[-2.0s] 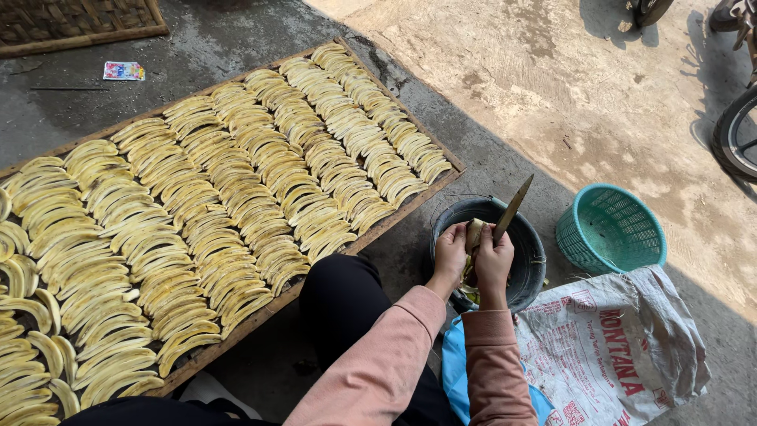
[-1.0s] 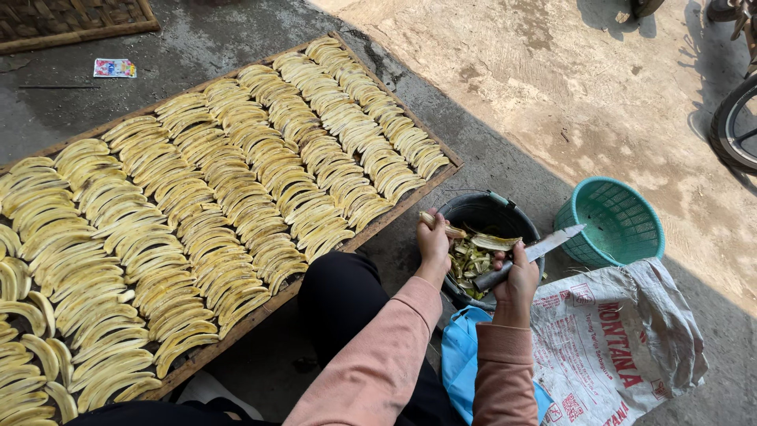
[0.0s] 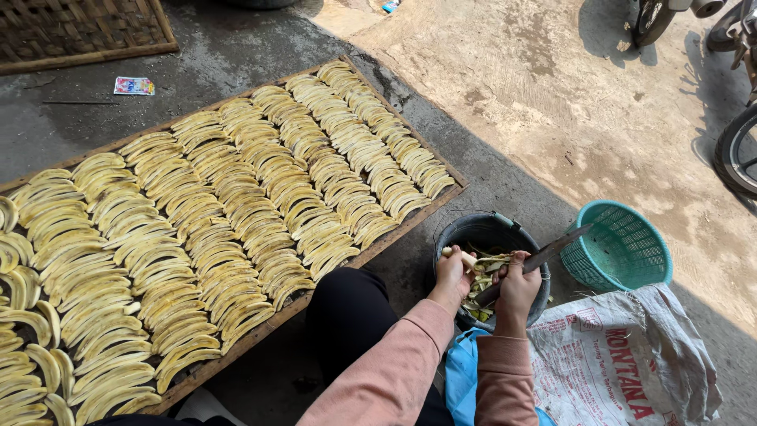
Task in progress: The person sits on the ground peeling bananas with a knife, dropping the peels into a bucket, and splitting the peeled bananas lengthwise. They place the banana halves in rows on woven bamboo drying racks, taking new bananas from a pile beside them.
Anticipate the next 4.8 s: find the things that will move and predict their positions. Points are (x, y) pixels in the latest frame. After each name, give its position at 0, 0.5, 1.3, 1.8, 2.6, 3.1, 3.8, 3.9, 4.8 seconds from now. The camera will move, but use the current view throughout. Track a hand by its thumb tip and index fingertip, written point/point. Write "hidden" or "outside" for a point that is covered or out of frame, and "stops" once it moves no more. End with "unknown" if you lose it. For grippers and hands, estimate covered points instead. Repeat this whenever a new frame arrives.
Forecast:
kitchen knife: (536, 259) (538, 259) (432, 256) (435, 239) (348, 151) (236, 181) (303, 188) (301, 189) (294, 187)
peeled banana: (459, 259) (485, 260) (429, 239) (442, 244) (308, 206) outside outside outside outside
left hand: (461, 233)/(464, 234) (492, 251)/(485, 241) (404, 204)/(420, 205) (425, 211)/(437, 215) (303, 179)/(313, 174) outside outside outside outside
right hand: (520, 251)/(514, 255) (515, 258)/(512, 254) (446, 275)/(444, 245) (451, 260)/(449, 233) (357, 175)/(367, 132) (248, 197)/(245, 172) (317, 203)/(312, 179) (316, 203)/(310, 179) (307, 201)/(303, 177)

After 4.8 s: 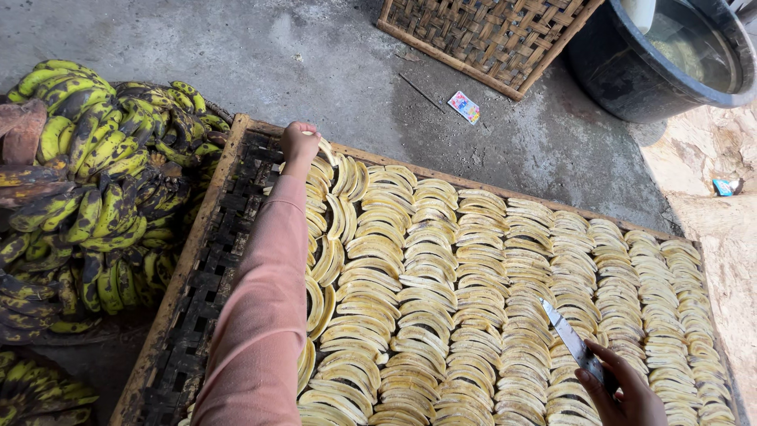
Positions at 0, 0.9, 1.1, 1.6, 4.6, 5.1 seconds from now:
kitchen knife: (574, 343) (580, 349) (575, 349) (574, 343) hidden outside
left hand: (320, 129)/(314, 127) (307, 161)/(295, 151) (331, 168)/(299, 149) (327, 154)/(317, 137) outside outside

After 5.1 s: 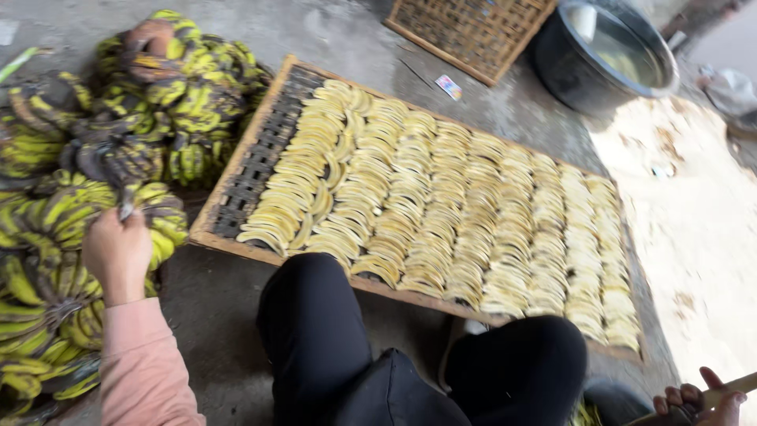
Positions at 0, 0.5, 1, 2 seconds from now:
kitchen knife: (731, 389) outside outside outside
small bunch of green bananas: (144, 219) (658, 344) outside outside
left hand: (136, 208)/(131, 215) (619, 327)/(635, 315) outside outside
right hand: (747, 391)/(705, 369) outside outside outside

